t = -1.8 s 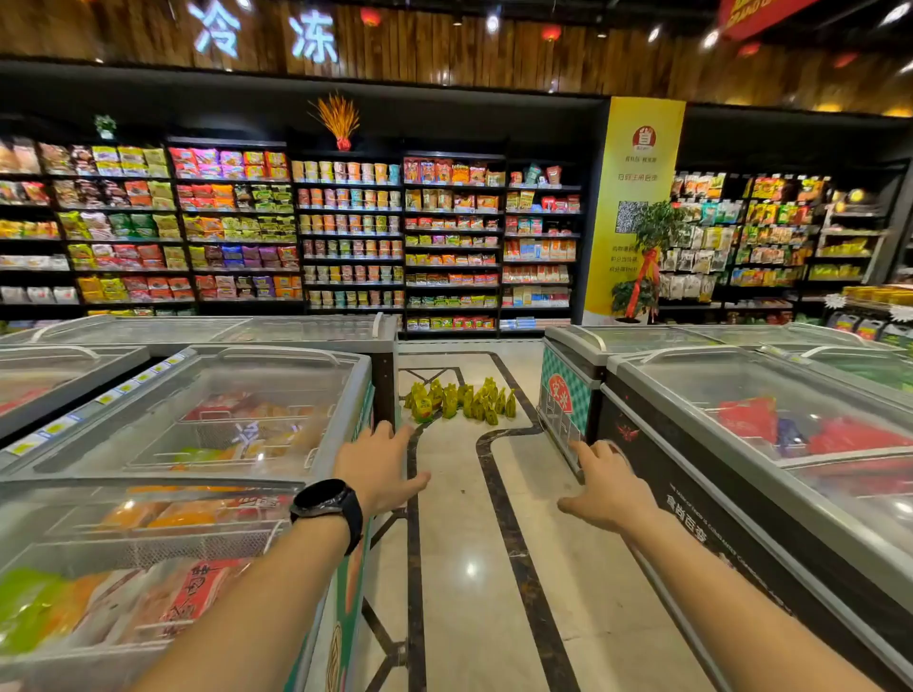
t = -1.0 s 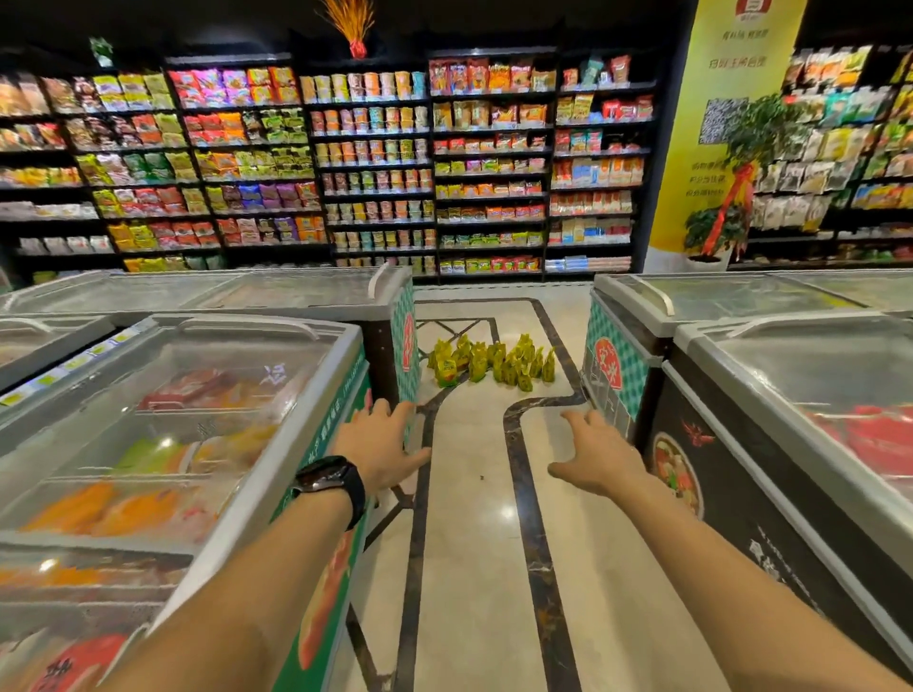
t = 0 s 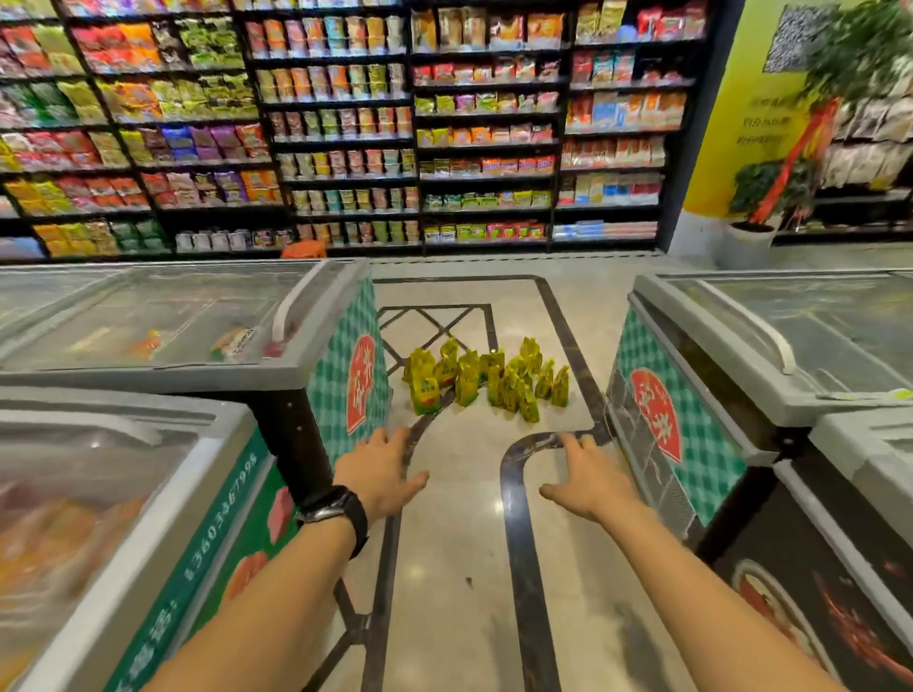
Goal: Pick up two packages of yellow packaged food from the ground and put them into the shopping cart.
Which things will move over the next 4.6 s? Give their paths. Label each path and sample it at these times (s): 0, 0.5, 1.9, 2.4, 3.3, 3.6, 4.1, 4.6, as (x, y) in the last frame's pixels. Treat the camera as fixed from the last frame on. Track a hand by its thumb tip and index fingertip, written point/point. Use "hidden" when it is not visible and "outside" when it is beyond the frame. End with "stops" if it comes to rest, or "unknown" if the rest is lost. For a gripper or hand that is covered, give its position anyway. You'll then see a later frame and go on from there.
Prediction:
yellow soybean paste pouch: (424, 387) (424, 387) (424, 387) (425, 397) (447, 314) (462, 261) (489, 239) (519, 249)
yellow soybean paste pouch: (466, 382) (466, 382) (464, 381) (459, 393) (477, 319) (496, 267) (513, 238) (511, 262)
left hand: (433, 469)/(409, 428) (436, 340)/(420, 323) (426, 389)/(413, 384) (426, 398)/(418, 393) (445, 302)/(445, 318) (460, 245)/(462, 265) (483, 223)/(492, 235) (512, 232)/(529, 245)
right hand: (537, 488)/(557, 432) (493, 352)/(505, 327) (450, 375)/(469, 381) (456, 390)/(461, 383) (473, 308)/(475, 316) (488, 250)/(493, 268) (498, 220)/(514, 235) (495, 239)/(520, 262)

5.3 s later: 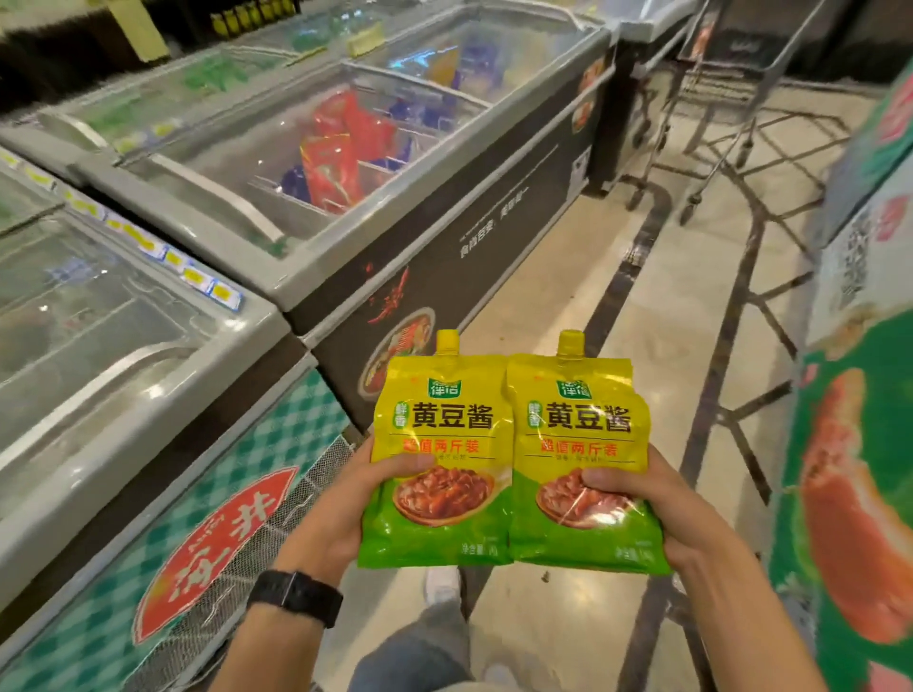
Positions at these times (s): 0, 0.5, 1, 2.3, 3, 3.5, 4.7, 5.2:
yellow soybean paste pouch: (439, 459) (531, 241) (633, 162) (783, 10) outside outside (704, 55) (706, 53)
yellow soybean paste pouch: (582, 462) (629, 263) (709, 173) (833, 10) outside outside (703, 64) (717, 54)
left hand: (444, 468)/(434, 426) (531, 232)/(535, 243) (634, 153)/(628, 167) outside/(773, 31) outside outside (701, 71)/(695, 66) (702, 68)/(695, 66)
right hand: (590, 500)/(563, 442) (619, 261)/(622, 269) (702, 166)/(702, 182) outside/(829, 20) outside outside (706, 71)/(703, 70) (717, 56)/(714, 51)

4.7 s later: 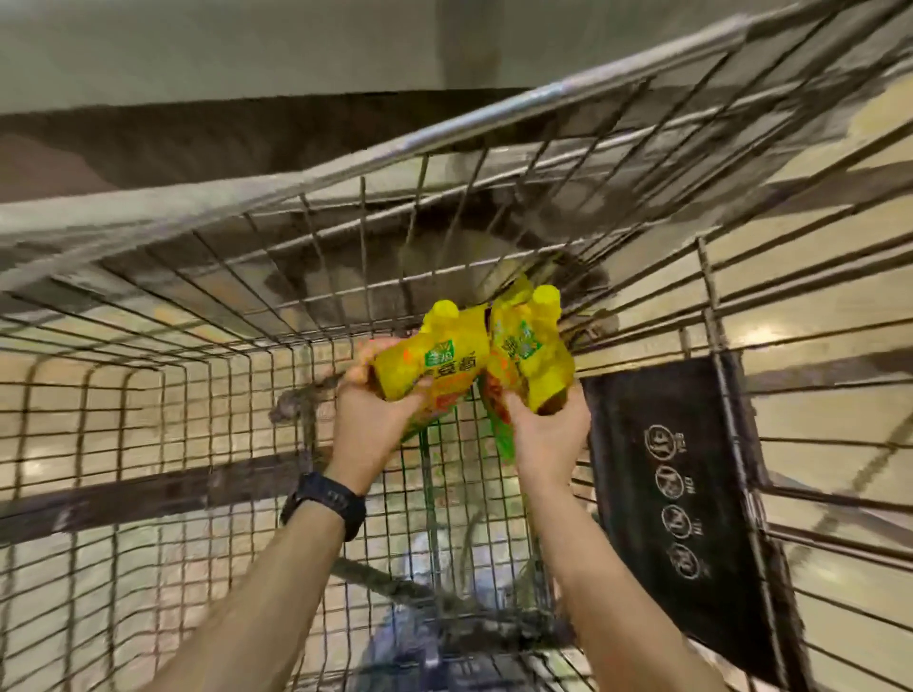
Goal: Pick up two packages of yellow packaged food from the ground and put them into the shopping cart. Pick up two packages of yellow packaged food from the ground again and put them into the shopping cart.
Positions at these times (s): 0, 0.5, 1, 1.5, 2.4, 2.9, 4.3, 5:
yellow soybean paste pouch: (432, 364) (429, 366) (318, 539) hidden hidden hidden hidden hidden
yellow soybean paste pouch: (525, 360) (527, 405) (562, 543) hidden hidden hidden hidden hidden
left hand: (432, 386)/(408, 351) (415, 388)/(403, 355) (22, 691)/outside unknown
right hand: (504, 391)/(538, 366) (543, 401)/(566, 371) (323, 580)/(289, 367) unknown

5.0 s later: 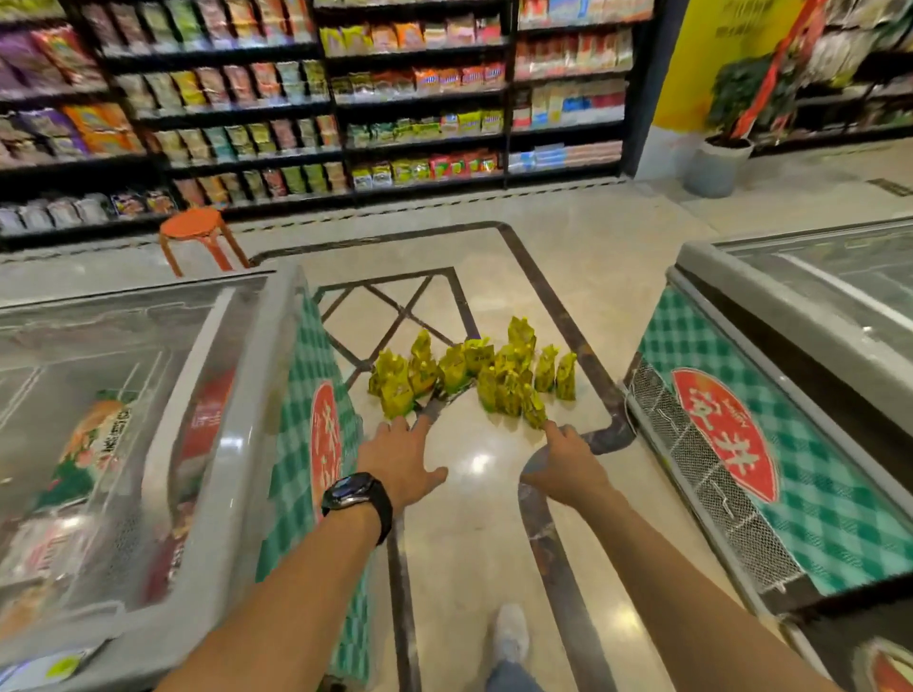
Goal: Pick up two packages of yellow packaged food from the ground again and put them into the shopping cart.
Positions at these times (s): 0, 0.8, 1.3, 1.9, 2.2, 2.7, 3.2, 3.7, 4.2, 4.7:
yellow soybean paste pouch: (489, 390) (489, 390) (490, 389) (480, 392) (468, 382) (473, 313) (472, 246) (501, 214) (626, 285) (763, 457)
yellow soybean paste pouch: (511, 395) (511, 395) (512, 394) (507, 409) (508, 396) (521, 332) (529, 261) (552, 245) (638, 342) (713, 537)
left hand: (448, 468)/(429, 414) (476, 333)/(465, 323) (501, 378)/(479, 377) (483, 381)/(478, 375) (478, 367)/(470, 366) (477, 284)/(478, 299) (469, 202)/(476, 228) (485, 171)/(508, 194) (613, 232)/(640, 258) (763, 376)/(796, 449)
right hand: (518, 473)/(540, 421) (497, 339)/(518, 334) (500, 388)/(516, 385) (497, 403)/(507, 391) (505, 388)/(508, 376) (519, 304)/(523, 314) (518, 223)/(528, 236) (528, 196)/(556, 224) (613, 271)/(651, 315) (706, 431)/(751, 522)

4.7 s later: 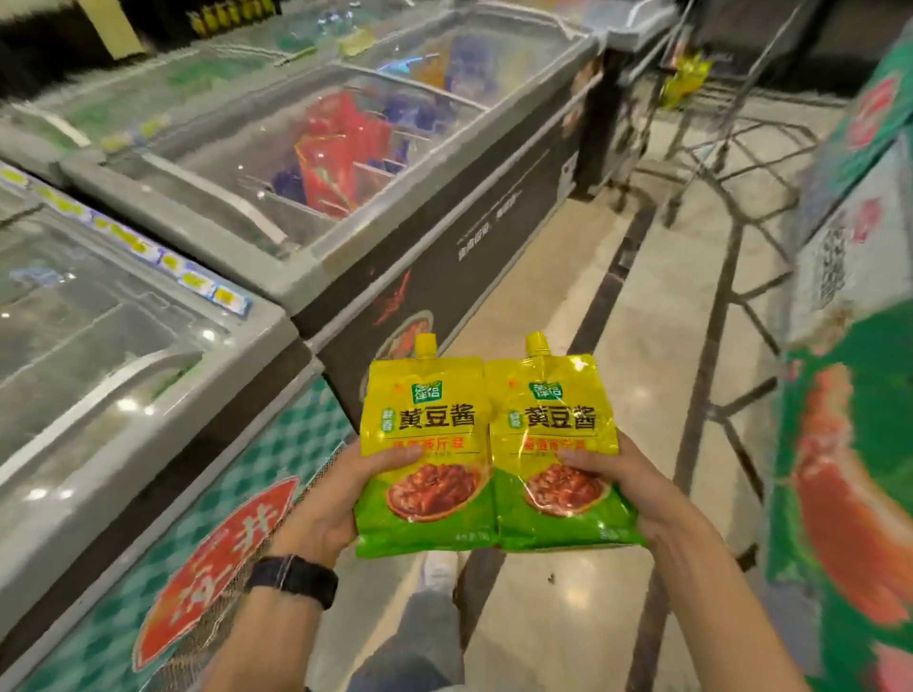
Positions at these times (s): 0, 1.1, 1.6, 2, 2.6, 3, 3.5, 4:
yellow soybean paste pouch: (427, 454) (634, 120) (686, 59) (751, 30) outside outside outside (710, 50)
yellow soybean paste pouch: (559, 451) (693, 142) (734, 74) (791, 46) outside outside outside (716, 62)
left hand: (432, 464)/(429, 428) (633, 128)/(624, 156) (687, 66)/(679, 92) (751, 35)/(737, 64) outside/(791, 15) outside/(789, 0) (747, 20)/(728, 18) (704, 74)/(694, 66)
right hand: (565, 478)/(545, 428) (691, 152)/(686, 180) (729, 87)/(734, 105) (786, 62)/(789, 73) (839, 0)/(832, 30) outside/(831, 3) (770, 9)/(770, 6) (714, 75)/(712, 73)

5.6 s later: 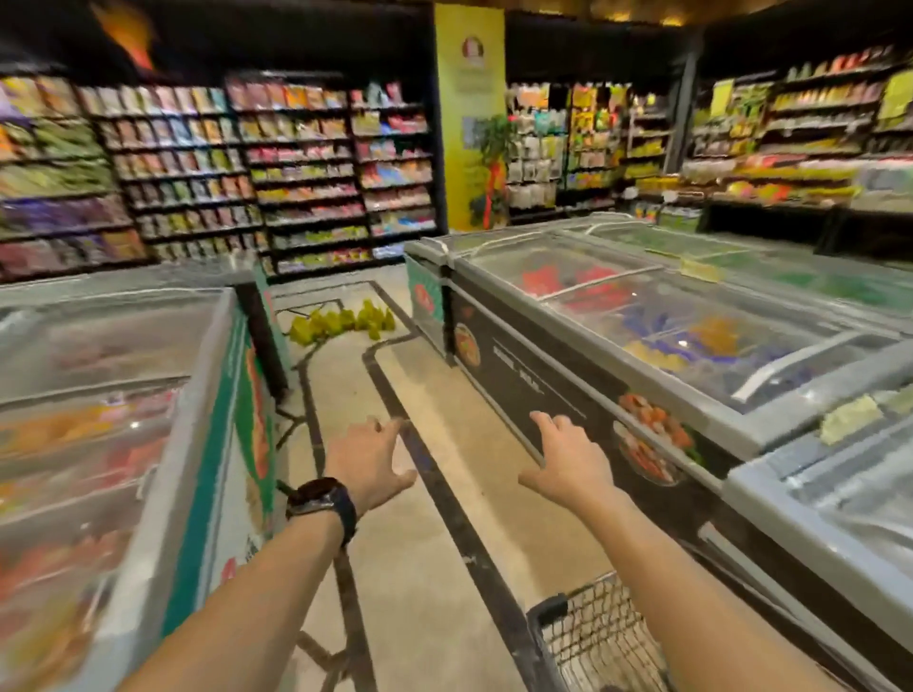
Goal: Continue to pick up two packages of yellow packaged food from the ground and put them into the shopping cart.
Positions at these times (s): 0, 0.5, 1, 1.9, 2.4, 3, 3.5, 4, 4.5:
left hand: (421, 467)/(403, 417) (251, 438)/(232, 398) (269, 358)/(253, 338) (287, 275)/(278, 265) (312, 258)/(305, 253) (310, 257)/(303, 255) (320, 255)/(316, 253) (336, 256)/(335, 257) (356, 294)/(359, 294)
right hand: (517, 473)/(533, 408) (362, 421)/(376, 371) (346, 356)/(361, 329) (322, 275)/(331, 260) (339, 261)/(348, 252) (332, 256)/(338, 252) (343, 262)/(352, 261) (351, 264)/(362, 267) (356, 304)/(368, 306)

